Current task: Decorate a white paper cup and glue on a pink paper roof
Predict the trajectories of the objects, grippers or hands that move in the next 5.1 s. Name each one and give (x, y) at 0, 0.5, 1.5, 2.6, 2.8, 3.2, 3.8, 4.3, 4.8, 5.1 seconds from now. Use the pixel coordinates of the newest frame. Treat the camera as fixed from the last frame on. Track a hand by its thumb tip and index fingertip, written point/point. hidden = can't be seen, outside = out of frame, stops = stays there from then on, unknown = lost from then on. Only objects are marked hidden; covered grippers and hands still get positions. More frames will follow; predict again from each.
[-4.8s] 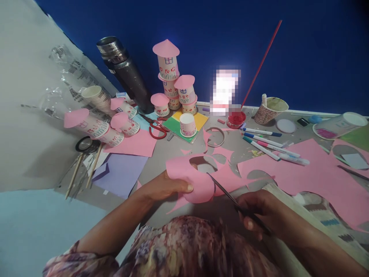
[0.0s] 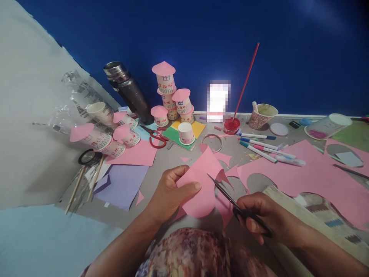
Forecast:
black-handled scissors: (237, 207) (237, 210) (236, 214) (235, 216) (236, 218) (236, 218) (236, 220) (235, 206) stops
pink paper circle: (198, 192) (197, 197) (195, 204) (193, 212) (193, 214) (193, 215) (190, 219) (195, 193) stops
pink paper sheet with cutouts: (224, 202) (223, 203) (223, 180) (228, 183) (232, 184) (233, 184) (239, 192) (238, 187) stops
left hand: (205, 184)/(195, 186) (203, 188)/(196, 189) (205, 199)/(186, 197) (205, 207)/(189, 202) (207, 213)/(184, 200) (206, 213)/(186, 202) (204, 223)/(187, 208) (196, 188)/(196, 186) (203, 186)/(196, 191) (199, 188)/(192, 192)
right hand: (241, 224)/(246, 233) (238, 230)/(247, 236) (240, 239)/(250, 241) (238, 244)/(252, 244) (241, 249)/(251, 246) (242, 246)/(254, 245) (241, 250)/(251, 251) (233, 223)/(249, 231) (234, 224)/(246, 234) (234, 225)/(251, 235)

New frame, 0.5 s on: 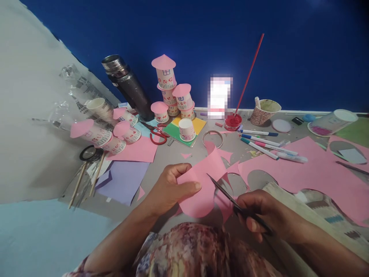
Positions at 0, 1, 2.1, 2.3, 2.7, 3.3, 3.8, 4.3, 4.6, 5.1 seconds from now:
black-handled scissors: (237, 205) (237, 209) (235, 212) (236, 213) (236, 213) (236, 215) (236, 202) (236, 202) (236, 204) (238, 206)
pink paper circle: (198, 192) (196, 200) (194, 207) (193, 209) (193, 210) (191, 213) (196, 188) stops
pink paper sheet with cutouts: (224, 199) (224, 176) (229, 179) (233, 180) (233, 180) (239, 188) (238, 183) stops
left hand: (204, 184)/(196, 184) (206, 194)/(187, 193) (206, 203)/(190, 197) (208, 208)/(185, 196) (206, 208)/(187, 197) (205, 218)/(188, 203) (197, 184)/(197, 182) (203, 182)/(197, 187) (199, 184)/(192, 187) (200, 185)/(196, 189)
right hand: (238, 225)/(246, 230) (240, 233)/(250, 236) (238, 238)/(251, 238) (241, 244)/(251, 240) (242, 241)/(253, 240) (241, 244)/(251, 245) (233, 218)/(249, 226) (234, 219)/(246, 228) (234, 220)/(251, 229) (241, 224)/(249, 232)

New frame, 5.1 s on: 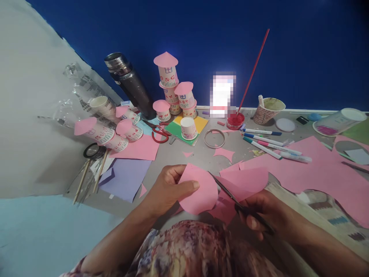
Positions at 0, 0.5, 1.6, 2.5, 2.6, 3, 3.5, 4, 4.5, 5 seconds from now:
black-handled scissors: (239, 205) (238, 201) (252, 186) (240, 187) (240, 187) (240, 186) (240, 186) (239, 189) stops
pink paper circle: (198, 189) (197, 191) (225, 202) (204, 162) (205, 163) (207, 163) (207, 163) (205, 165) (204, 167) (204, 169)
pink paper sheet with cutouts: (242, 183) (246, 157) stops
left hand: (201, 184)/(197, 187) (200, 186)/(198, 186) (231, 201)/(217, 199) (208, 160)/(205, 151) (209, 162)/(205, 153) (213, 163)/(210, 154) (213, 163)/(209, 154) (210, 165)/(207, 155) (207, 166)/(203, 154) (208, 169)/(204, 158)
right hand: (242, 223)/(250, 231) (237, 218)/(251, 226) (234, 207)/(240, 189) (249, 197)/(245, 211) (248, 197)/(248, 212) (249, 197)/(249, 213) (245, 196)/(247, 211) (240, 202)/(247, 214) (240, 201)/(252, 218) (236, 204)/(253, 219)

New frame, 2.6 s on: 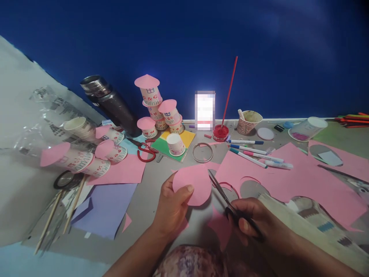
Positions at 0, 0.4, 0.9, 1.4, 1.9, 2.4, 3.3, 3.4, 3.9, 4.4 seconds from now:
black-handled scissors: (231, 209) (231, 208) (231, 207) (231, 209) (231, 212) (230, 213) (230, 217) (230, 217) (231, 219) (230, 220)
pink paper circle: (193, 185) (195, 185) (195, 186) (193, 188) (191, 191) (192, 192) (191, 197) (190, 198) (190, 201) (189, 202)
left hand: (196, 185)/(193, 173) (200, 185)/(197, 174) (200, 186)/(197, 174) (197, 188)/(195, 175) (195, 190)/(190, 176) (195, 193)/(191, 180) (195, 199)/(193, 187) (194, 200)/(192, 189) (194, 205)/(193, 194) (192, 204)/(191, 189)
right hand: (238, 224)/(242, 237) (239, 222)/(244, 237) (236, 221)/(241, 234) (232, 227)/(242, 238) (232, 228)/(247, 243) (228, 230)/(247, 244) (230, 232)/(247, 248) (228, 230)/(246, 247) (230, 239)/(246, 251) (233, 241)/(248, 254)

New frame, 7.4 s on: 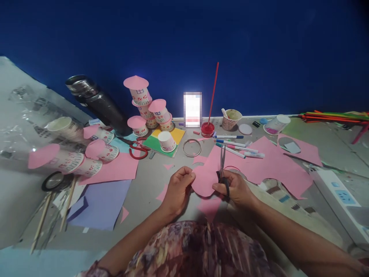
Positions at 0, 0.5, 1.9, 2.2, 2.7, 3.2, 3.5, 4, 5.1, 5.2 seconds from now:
black-handled scissors: (222, 174) (212, 190) (212, 193) (213, 194) (212, 194) (212, 192) (212, 191) (211, 190) (212, 180) (211, 179)
pink paper circle: (204, 181) (188, 189) (188, 193) (186, 188) (187, 185) (189, 185) (189, 184) (189, 184) (189, 175) (190, 175)
left hand: (198, 173)/(191, 179) (188, 176)/(183, 177) (187, 179)/(181, 181) (183, 174)/(178, 178) (182, 172)/(176, 177) (184, 174)/(177, 177) (184, 173)/(177, 176) (184, 173)/(178, 178) (184, 169)/(182, 170) (185, 170)/(183, 170)
right hand: (209, 189)/(217, 185) (217, 203)/(218, 208) (214, 206)/(220, 210) (219, 205)/(221, 213) (214, 206)/(220, 211) (215, 204)/(221, 212) (214, 205)/(219, 210) (212, 202)/(218, 209) (214, 190)/(214, 201) (213, 190)/(212, 199)

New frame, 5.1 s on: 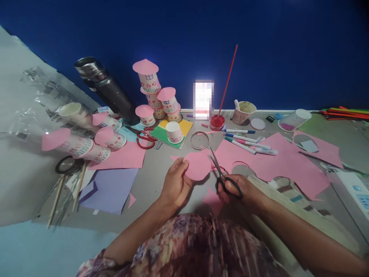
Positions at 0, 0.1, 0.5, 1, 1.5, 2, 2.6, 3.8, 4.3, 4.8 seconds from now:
black-handled scissors: (220, 173) (220, 172) (227, 169) (232, 160) (232, 176) (230, 178) (223, 186) (235, 172) (233, 181) (228, 181)
pink paper circle: (197, 166) (198, 166) (202, 168) (204, 172) (210, 180) (212, 180) (211, 179) (211, 179) (212, 189) (212, 186)
left hand: (192, 160)/(190, 161) (193, 161)/(191, 161) (194, 162)/(196, 160) (200, 169)/(201, 163) (211, 179)/(208, 174) (209, 172)/(212, 179) (221, 185)/(218, 174) (207, 174)/(210, 174) (215, 185)/(221, 190) (222, 188)/(221, 185)
right hand: (223, 183)/(221, 194) (222, 183)/(219, 192) (221, 178)/(222, 183) (234, 168)/(237, 170) (229, 180)/(221, 167) (223, 182)/(227, 181) (220, 190)/(227, 190) (224, 178)/(226, 168) (222, 188)/(224, 182) (224, 184)/(225, 179)

